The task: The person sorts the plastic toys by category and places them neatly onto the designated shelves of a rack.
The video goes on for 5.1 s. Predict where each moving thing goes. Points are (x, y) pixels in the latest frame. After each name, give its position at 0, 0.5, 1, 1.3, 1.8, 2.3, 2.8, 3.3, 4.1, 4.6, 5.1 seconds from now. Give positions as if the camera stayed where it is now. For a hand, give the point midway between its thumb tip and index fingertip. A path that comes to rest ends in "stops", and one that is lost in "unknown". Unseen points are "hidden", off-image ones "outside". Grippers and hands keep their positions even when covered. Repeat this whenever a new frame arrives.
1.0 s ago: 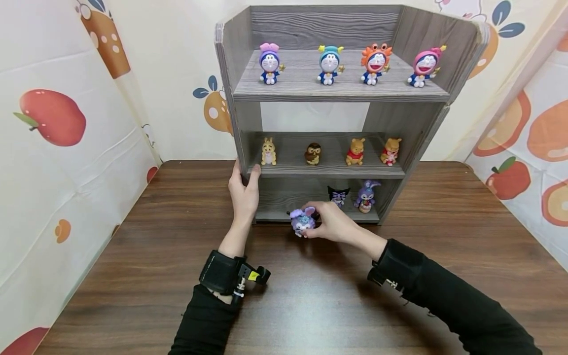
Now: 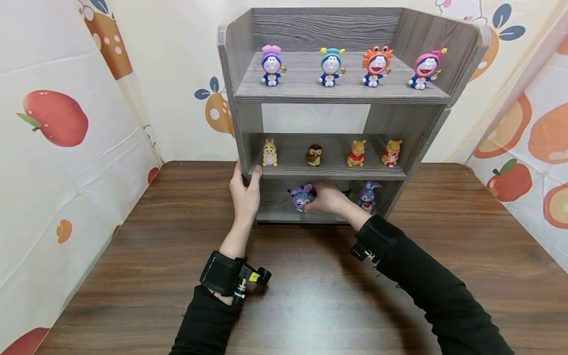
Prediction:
right hand: (305, 199) (306, 192) (306, 189) (305, 191) (310, 185) (330, 197) (403, 163) (427, 155) (409, 162) stops

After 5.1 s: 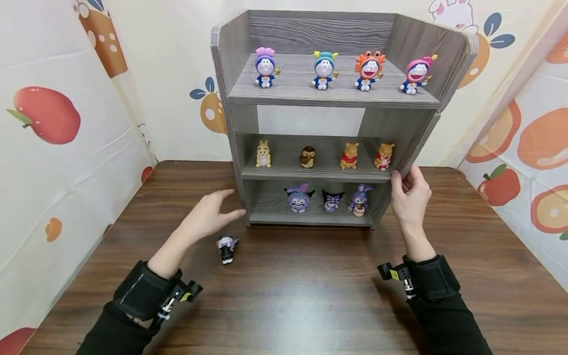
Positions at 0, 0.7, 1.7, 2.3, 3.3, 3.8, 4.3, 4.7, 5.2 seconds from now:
small black and purple figurine: (227, 248) (227, 247) (243, 251) (247, 249) (249, 245) (257, 242) (258, 245) (253, 249) (250, 244)
left hand: (237, 201) (228, 245) (238, 253) (251, 252) (249, 253) (259, 247) (259, 248) (253, 251) (256, 255)

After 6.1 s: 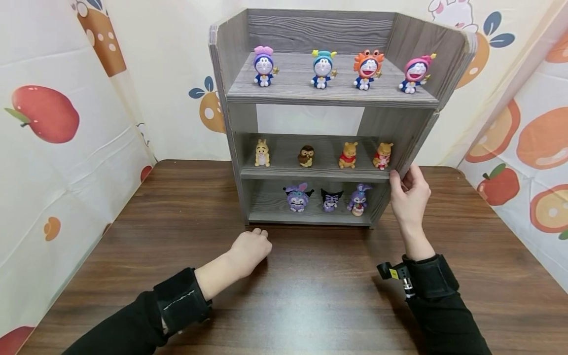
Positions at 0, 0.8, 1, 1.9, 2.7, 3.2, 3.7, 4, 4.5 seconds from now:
small black and purple figurine: (249, 242) (255, 246) (256, 246) (270, 238) hidden hidden hidden hidden hidden
left hand: (255, 257) (255, 251) (252, 250) (267, 237) (267, 209) (266, 206) (265, 204) stops

